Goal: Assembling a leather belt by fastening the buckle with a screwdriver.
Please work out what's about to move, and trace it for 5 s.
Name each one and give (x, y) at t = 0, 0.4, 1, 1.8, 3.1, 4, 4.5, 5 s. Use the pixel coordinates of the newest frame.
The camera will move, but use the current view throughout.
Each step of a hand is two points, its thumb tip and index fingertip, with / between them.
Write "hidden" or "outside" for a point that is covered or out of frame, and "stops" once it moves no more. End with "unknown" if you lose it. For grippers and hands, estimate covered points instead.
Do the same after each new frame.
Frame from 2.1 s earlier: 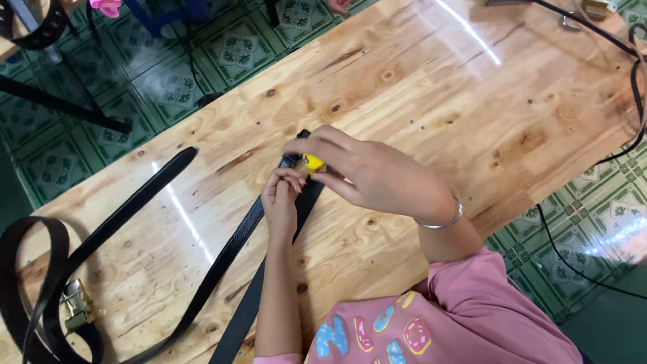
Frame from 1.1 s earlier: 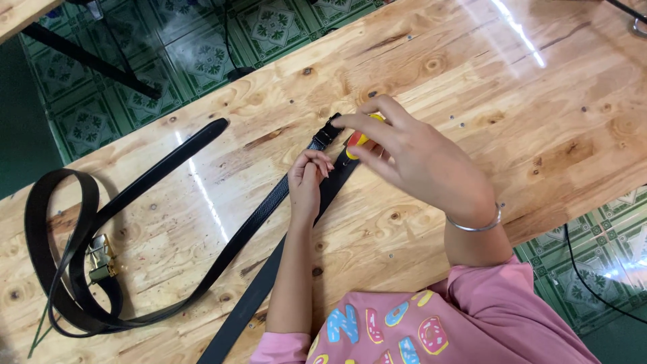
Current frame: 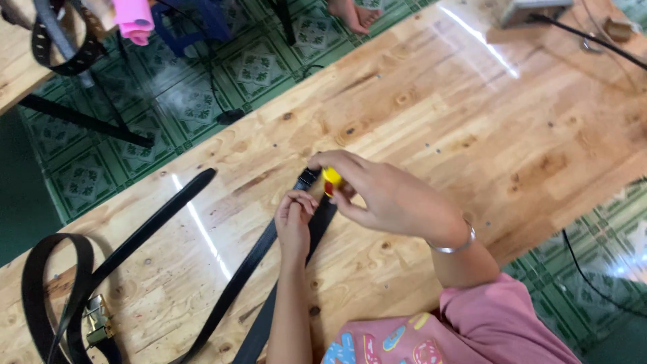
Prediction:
yellow and red screwdriver: (331, 182) (339, 188) (350, 187) (337, 185) (329, 168) (338, 155) (339, 130) (354, 119)
glossy textured black leather belt: (226, 298) (232, 295) (239, 294) (221, 309) (217, 312) (218, 312) (217, 313) (221, 305)
left hand: (301, 202)/(309, 197) (302, 204)/(305, 197) (304, 208)/(310, 202) (303, 204)/(310, 201) (315, 194)/(302, 176) (313, 195)/(302, 176) (313, 195)/(302, 178) (318, 193)/(308, 183)
right hand: (337, 193)/(311, 166) (328, 200)/(309, 164) (350, 199)/(330, 172) (346, 196)/(324, 170) (328, 180)/(325, 157) (338, 160)/(338, 137) (341, 114)/(342, 104) (348, 114)/(352, 105)

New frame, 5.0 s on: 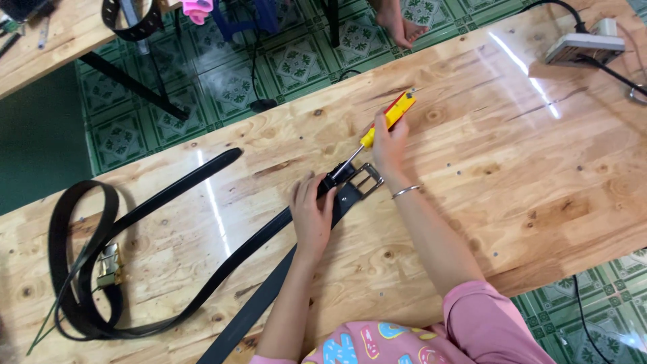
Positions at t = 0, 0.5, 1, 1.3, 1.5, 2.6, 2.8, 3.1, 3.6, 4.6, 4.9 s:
yellow and red screwdriver: (382, 124) (378, 121) (376, 120) (377, 122) (376, 122) (413, 112) (419, 108) (414, 111) stops
glossy textured black leather belt: (224, 271) (229, 262) (228, 258) (229, 258) (229, 258) (227, 258) (228, 259) (229, 263) (228, 269) stops
left hand: (335, 186)/(326, 175) (334, 185)/(327, 173) (335, 183)/(326, 172) (334, 183)/(326, 172) (335, 185)/(326, 172) (338, 187)/(336, 174) (338, 189)/(328, 194) (334, 200)/(324, 178) (334, 195)/(322, 177) (341, 194)/(328, 170) (343, 193)/(330, 172)
right hand: (377, 118)/(383, 111) (385, 100)/(376, 110) (385, 98)/(375, 110) (385, 99)/(375, 110) (383, 101)/(377, 110) (422, 85)/(410, 95) stops

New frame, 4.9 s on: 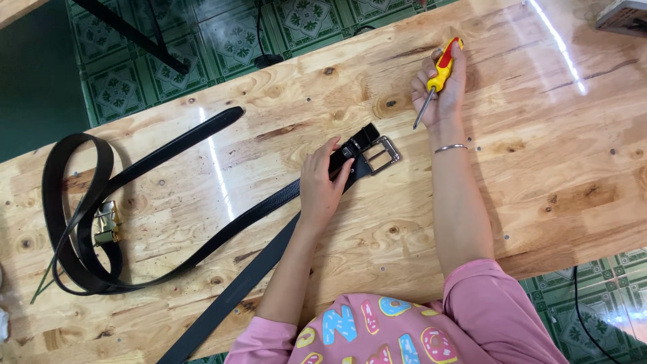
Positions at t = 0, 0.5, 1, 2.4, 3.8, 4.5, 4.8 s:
yellow and red screwdriver: (440, 76) (439, 76) (428, 71) (420, 56) (372, 139) (380, 134) (377, 138)
glossy textured black leather belt: (222, 237) (223, 241) (307, 197) (342, 162) (219, 247) (213, 250) (209, 254)
small black belt buckle: (363, 139) (363, 141) (373, 141) (382, 137) (352, 147) (360, 134) (356, 143)
left hand: (351, 161)/(338, 138) (353, 160)/(339, 144) (361, 160)/(349, 146) (357, 152)/(351, 133) (335, 154)/(324, 139) (336, 161)/(330, 145) (341, 163)/(334, 150)
right hand: (455, 43)/(435, 56) (455, 45)/(436, 54) (447, 41)/(434, 50) (446, 32)/(422, 46) (372, 156)/(359, 128) (370, 148)/(372, 124) (365, 157)/(364, 131)

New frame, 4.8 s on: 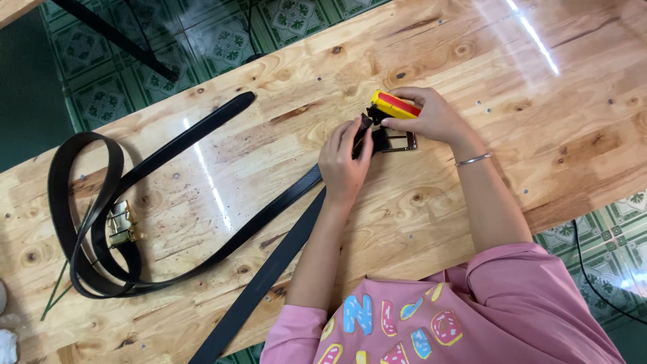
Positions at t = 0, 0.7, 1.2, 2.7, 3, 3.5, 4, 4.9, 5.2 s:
glossy textured black leather belt: (246, 233) (246, 230) (246, 226) (267, 216) (254, 219) (248, 218) (244, 219) (253, 230) (256, 228)
small black belt buckle: (376, 114) (373, 118) (379, 121) (383, 130) stops
left hand: (368, 130)/(361, 117) (368, 129)/(357, 116) (375, 135)/(363, 119) (383, 143)/(366, 116) (381, 140)/(364, 124) (376, 147)/(366, 127) (375, 146)/(363, 131) (378, 141)/(372, 131) (379, 140)/(376, 131)
right hand: (387, 126)/(383, 101) (382, 127)/(377, 103) (388, 130)/(383, 103) (398, 140)/(390, 116) (396, 140)/(391, 118) (393, 143)/(386, 121) (391, 142)/(383, 124) (387, 141)/(382, 124) (380, 138)/(377, 122)

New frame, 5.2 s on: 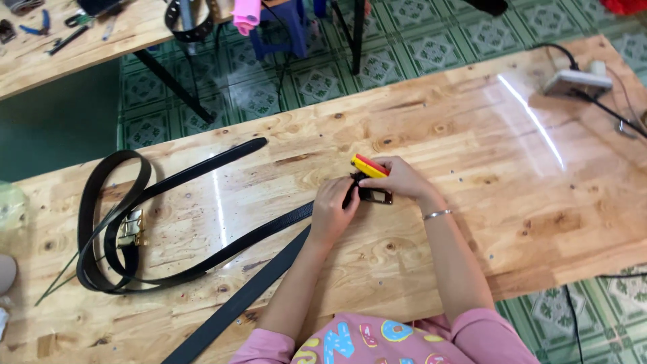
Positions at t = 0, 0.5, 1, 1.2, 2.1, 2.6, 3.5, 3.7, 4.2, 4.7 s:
yellow and red screwdriver: (372, 168) (367, 171) (425, 150) (413, 148) (410, 147) (413, 148) (407, 141) (400, 147) (417, 144) (411, 146)
glossy textured black leather belt: (240, 245) (238, 248) (238, 244) (242, 239) (250, 220) (253, 228) (278, 225) (259, 236) (257, 245) (257, 244)
small black belt buckle: (360, 179) (360, 183) (356, 180) (357, 177) (359, 166) (358, 171) (338, 171) (349, 181) (345, 167) (327, 164)
left hand: (356, 187)/(354, 180) (362, 188)/(356, 176) (354, 183)/(345, 168) (352, 181)/(345, 164) (350, 169)/(347, 160) (352, 181)/(346, 159) (347, 178)/(345, 182) (359, 179)/(351, 179) (353, 174)/(341, 162) (339, 176)/(343, 170)
right hand: (358, 187)/(359, 173) (357, 194)/(357, 180) (423, 135)/(414, 129) (413, 128)/(406, 131) (408, 128)/(403, 133) (425, 121)/(402, 142) (417, 126)/(402, 135) (411, 131)/(393, 139) (413, 127)/(406, 141) (406, 131)/(400, 141)

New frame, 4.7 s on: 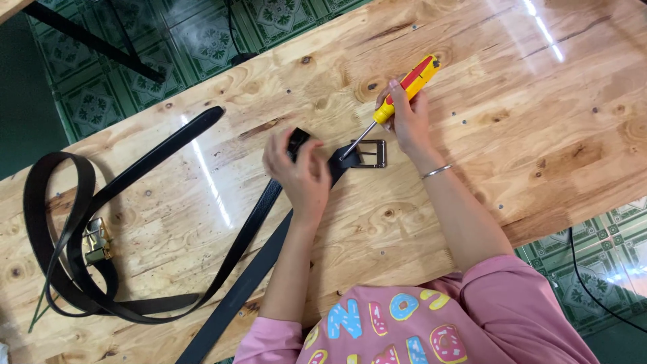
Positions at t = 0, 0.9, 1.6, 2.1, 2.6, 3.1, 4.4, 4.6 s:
yellow and red screwdriver: (399, 97) (416, 93) (399, 94) (395, 101) (400, 100) (364, 126) (336, 131) (336, 140)
glossy textured black leather belt: (233, 255) (230, 257) (236, 237) (233, 252) (228, 262) (225, 262) (229, 250) (228, 249)
matte dark belt with silver buckle: (251, 280) (253, 276) (254, 265) (251, 280) stops
left hand: (316, 151)/(319, 146) (362, 162)/(340, 137) (351, 159)/(330, 151) (350, 165)/(331, 156) stops
right hand: (391, 79)/(386, 92) (419, 71)/(408, 87) (389, 80)/(388, 89) (387, 86)/(385, 96) (390, 88)/(386, 100) (340, 142)/(348, 133) (339, 147)/(313, 103) (336, 156)/(314, 125)

